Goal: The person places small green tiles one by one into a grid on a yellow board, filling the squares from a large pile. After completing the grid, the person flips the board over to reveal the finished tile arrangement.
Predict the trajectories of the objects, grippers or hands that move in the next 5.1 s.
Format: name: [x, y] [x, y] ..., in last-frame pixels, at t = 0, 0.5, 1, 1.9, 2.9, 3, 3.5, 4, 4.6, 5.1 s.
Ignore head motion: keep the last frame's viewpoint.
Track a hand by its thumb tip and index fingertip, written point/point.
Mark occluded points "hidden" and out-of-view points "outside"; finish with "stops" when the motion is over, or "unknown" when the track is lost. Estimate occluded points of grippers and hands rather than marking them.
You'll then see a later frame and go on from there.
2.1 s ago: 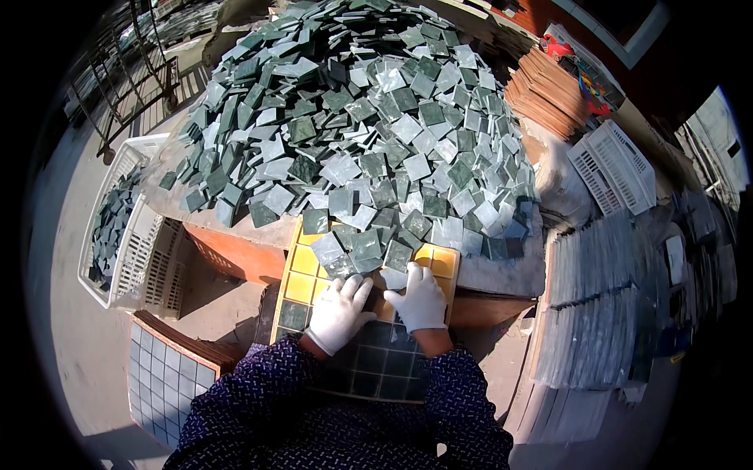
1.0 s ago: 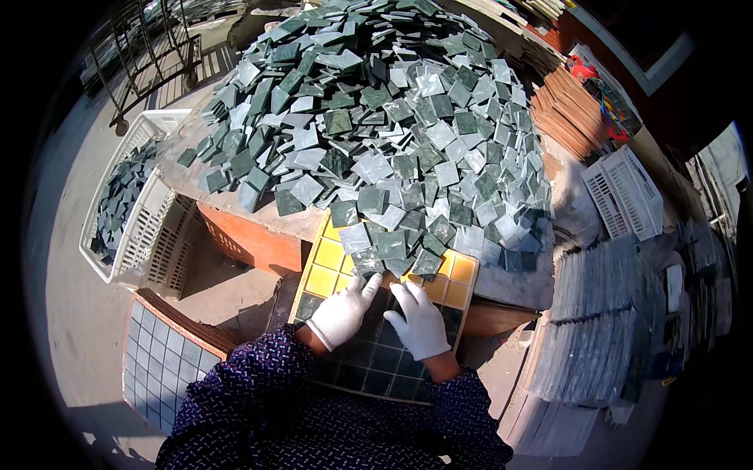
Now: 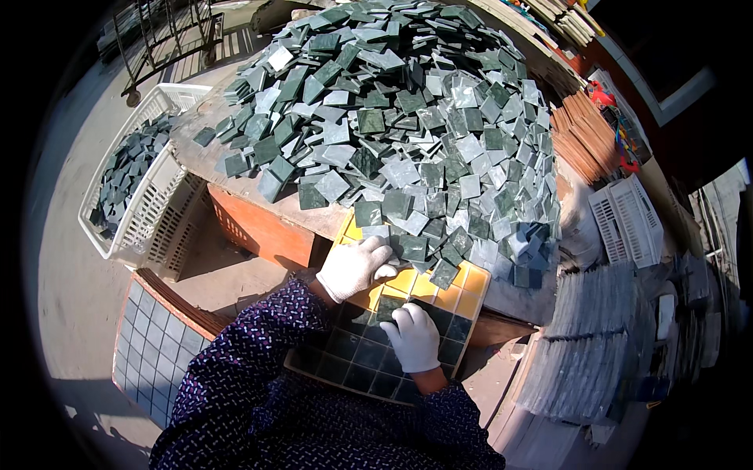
green square tile: [387, 266] [358, 246] [340, 271] [336, 289] hidden hidden [339, 281] stops
green square tile: [389, 308] [386, 272] [386, 283] [400, 302] [376, 303] [376, 300] [342, 316] hidden hidden hidden
green square tile: [411, 248] [411, 248] [411, 248] [411, 248] [411, 248] [411, 248] [411, 248] [404, 263] [384, 279] [367, 292]
gray-green square tile: [375, 235] [375, 235] [375, 235] [375, 235] [375, 235] [375, 235] [375, 235] [375, 235] [375, 235] [363, 244]
left hand: [395, 276]/[391, 252] [356, 242]/[358, 232] [333, 271]/[343, 256] [327, 315]/[332, 287] [341, 296]/[354, 278] [345, 296]/[358, 275] [322, 300]/[338, 290] [109, 170]/[114, 175] [362, 324]/[364, 281] [320, 214]/[322, 203]
right hand: [385, 325]/[397, 316] [387, 286]/[401, 262] [384, 296]/[398, 268] [412, 307]/[403, 314] [393, 306]/[384, 297] [393, 304]/[387, 293] [372, 320]/[379, 294] [398, 280]/[413, 250] [381, 279]/[384, 258] [372, 242]/[371, 228]

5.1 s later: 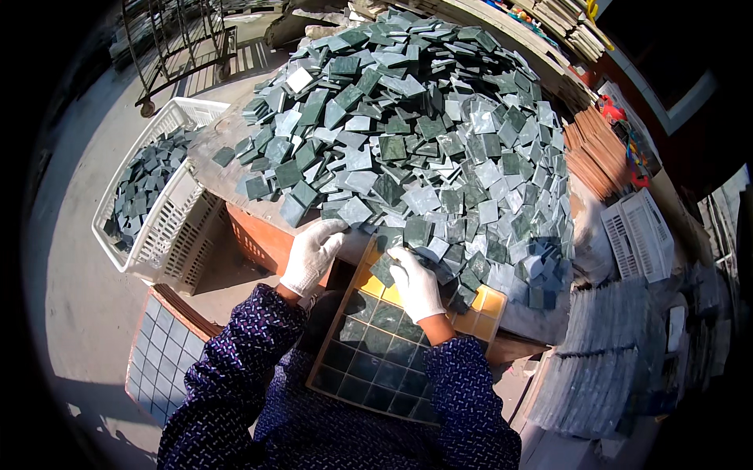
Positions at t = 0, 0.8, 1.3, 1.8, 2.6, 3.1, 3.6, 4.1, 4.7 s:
green square tile: [389, 239] [389, 239] [389, 239] [388, 246] [385, 258] stops
green square tile: hidden [424, 238] [403, 293] stops
gray-green square tile: hidden hidden hidden hidden hidden [437, 284] [430, 288] [433, 283] [405, 319]
green square tile: hidden hidden hidden hidden hidden [461, 299] [460, 298] [470, 313] [462, 319]
left hand: [342, 240]/[344, 229] [389, 303]/[393, 269] [381, 303]/[383, 267] [393, 255]/[394, 221] [383, 277]/[389, 248] [414, 295]/[416, 258] [424, 307]/[439, 272] [423, 273]/[438, 276] [392, 322]/[414, 306]
right hand: [393, 268]/[391, 254] [423, 238]/[431, 229] [410, 293]/[411, 279] [421, 278]/[417, 257] [427, 263]/[430, 242] [462, 271]/[475, 257] [447, 312]/[464, 287] [461, 323]/[475, 299] [459, 328]/[465, 309]

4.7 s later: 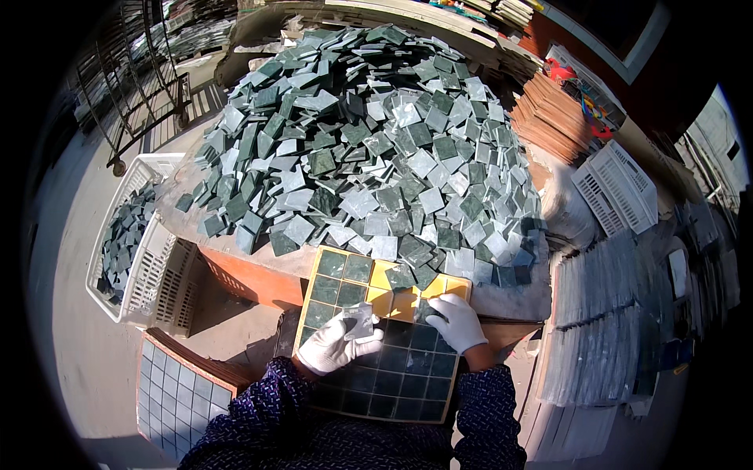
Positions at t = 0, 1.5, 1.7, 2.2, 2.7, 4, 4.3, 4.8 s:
green square tile: [400, 277] [404, 276] [402, 277] [375, 304] hidden hidden hidden hidden
green square tile: [424, 276] [426, 275] [428, 281] [401, 308] hidden hidden hidden hidden
green square tile: hidden hidden hidden hidden hidden [429, 267] [437, 271] [453, 294]
left hand: [341, 325]/[368, 307] [397, 297]/[389, 268] [398, 295]/[392, 267] [368, 319]/[377, 293] [412, 351]/[416, 309] [387, 295]/[393, 266] [393, 299]/[399, 272] [398, 281]/[406, 264]
right hand: [427, 320]/[430, 300] [420, 289]/[435, 262] [421, 294]/[435, 269] [404, 317]/[401, 299] [425, 274]/[430, 258] [432, 295]/[437, 268] [439, 285]/[444, 259] [453, 304]/[457, 281]

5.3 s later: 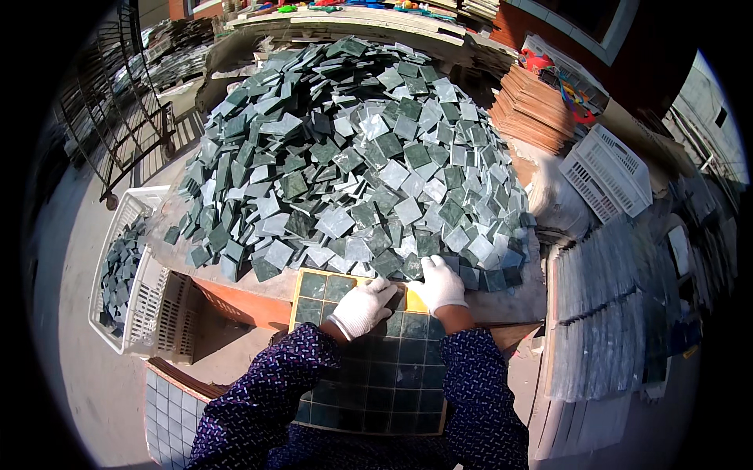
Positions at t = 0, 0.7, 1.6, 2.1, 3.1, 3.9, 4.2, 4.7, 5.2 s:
green square tile: [414, 269] [414, 293] stops
left hand: [386, 316]/[397, 289] [377, 278]/[391, 254] [395, 335]/[398, 294] [407, 342]/[402, 301] [357, 392]/[348, 355] [353, 318]/[340, 282] [343, 362]/[337, 328] [314, 347]/[301, 317] [326, 380]/[314, 340]
right hand: [411, 282]/[425, 267] [421, 303]/[421, 282] [448, 318]/[466, 295] [412, 332]/[435, 298] [325, 316]/[344, 279] [399, 347]/[423, 318] [379, 328]/[389, 294] [332, 311]/[354, 279] [424, 353]/[454, 326]

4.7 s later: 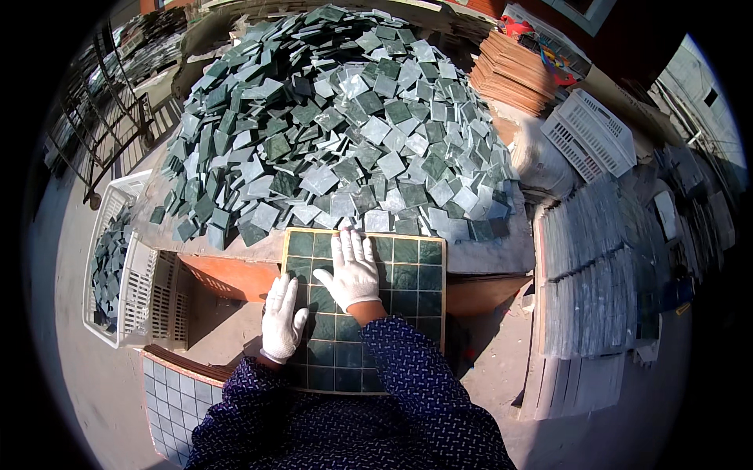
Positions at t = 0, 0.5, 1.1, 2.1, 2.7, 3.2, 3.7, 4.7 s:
orange backing board: [228, 277] [228, 277] [228, 277] [228, 277] [228, 277] [221, 275] [219, 294] [171, 328]
left hand: [304, 311]/[288, 281] [319, 344]/[303, 304] [325, 348]/[317, 309] [222, 338]/[238, 323] [264, 296]/[251, 281] [263, 278]/[258, 263] [229, 294]/[227, 305] [131, 347]/[133, 339]
right hand: [319, 273]/[339, 239] [415, 309]/[443, 280] [348, 387]/[355, 347] [286, 398]/[266, 378] [380, 383]/[367, 370] [410, 370]/[404, 358] [402, 372]/[397, 360] [291, 359]/[279, 316]

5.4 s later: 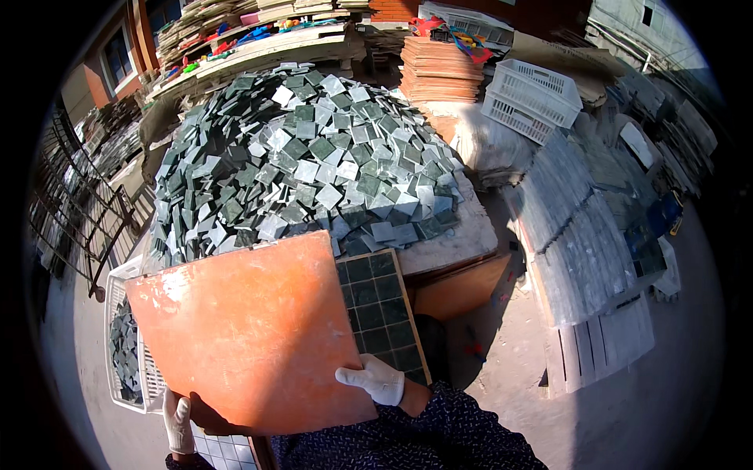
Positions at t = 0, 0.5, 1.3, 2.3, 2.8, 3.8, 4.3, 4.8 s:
yellow grid board: [374, 320] hidden hidden [308, 195] [339, 334] [347, 327] [328, 327] [325, 177]
orange backing board: [253, 335] [345, 339] [345, 330] [322, 268] [427, 322] [414, 281] stops
left hand: [177, 399]/[178, 381] [274, 370]/[274, 378] [272, 337]/[281, 337] [234, 318]/[237, 301] [264, 347]/[269, 331] [293, 360]/[281, 335] [194, 344]/[212, 315] [260, 244]/[262, 236]
right hand: [333, 372]/[325, 371] [421, 325]/[428, 331] [422, 292]/[416, 299] [418, 279]/[415, 263] [421, 321]/[410, 313] [396, 345]/[397, 322] [506, 308]/[458, 279] [399, 216]/[404, 210]

